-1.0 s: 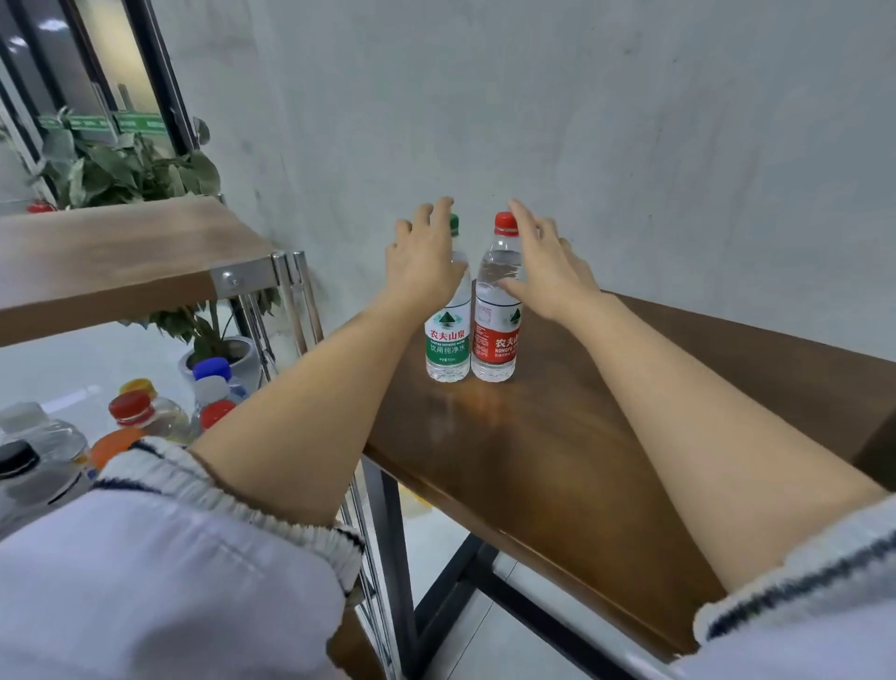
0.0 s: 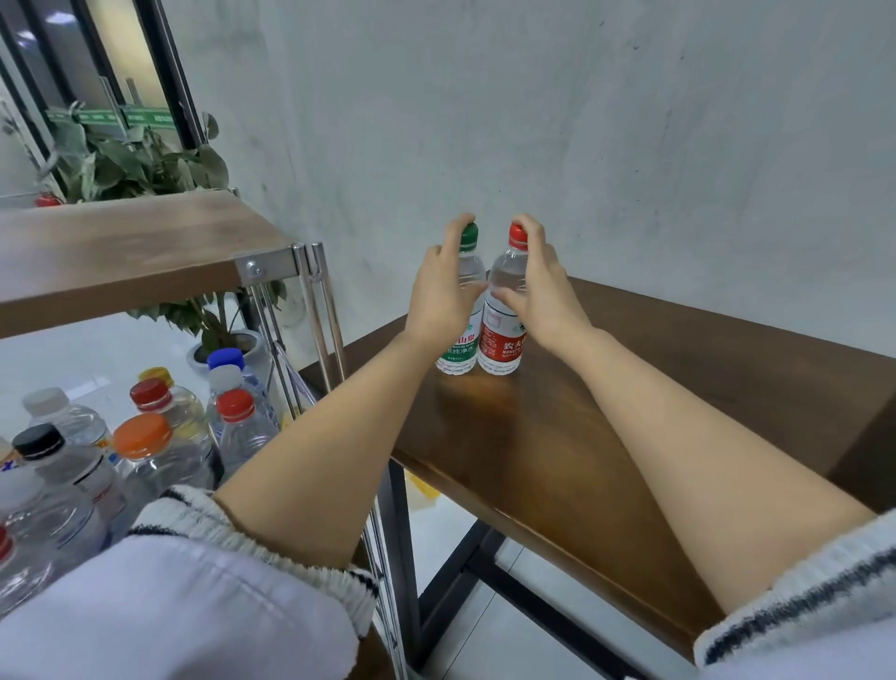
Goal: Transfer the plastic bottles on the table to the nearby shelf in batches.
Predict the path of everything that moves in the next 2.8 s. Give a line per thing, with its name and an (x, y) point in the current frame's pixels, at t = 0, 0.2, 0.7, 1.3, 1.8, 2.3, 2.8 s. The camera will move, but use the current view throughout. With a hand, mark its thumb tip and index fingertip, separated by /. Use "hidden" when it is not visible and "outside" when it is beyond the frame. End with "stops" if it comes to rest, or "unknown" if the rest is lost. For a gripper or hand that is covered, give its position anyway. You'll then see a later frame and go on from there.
water bottle with green cap and label: (463, 304) (474, 316) (434, 413) (182, 630) (163, 595) (169, 571) (160, 580)
water bottle with red cap and label: (504, 306) (511, 316) (501, 406) (280, 602) (246, 552) (241, 536) (230, 546)
left hand: (479, 285)/(470, 222) (479, 310)/(479, 244) (456, 397)/(431, 296) (216, 592)/(163, 486) (186, 554)/(135, 478) (190, 528)/(132, 458) (178, 550)/(118, 464)
right hand: (499, 291)/(511, 220) (508, 316)/(514, 242) (490, 417)/(482, 320) (246, 595)/(236, 468) (219, 543)/(221, 440) (219, 519)/(225, 425) (228, 539)/(229, 428)

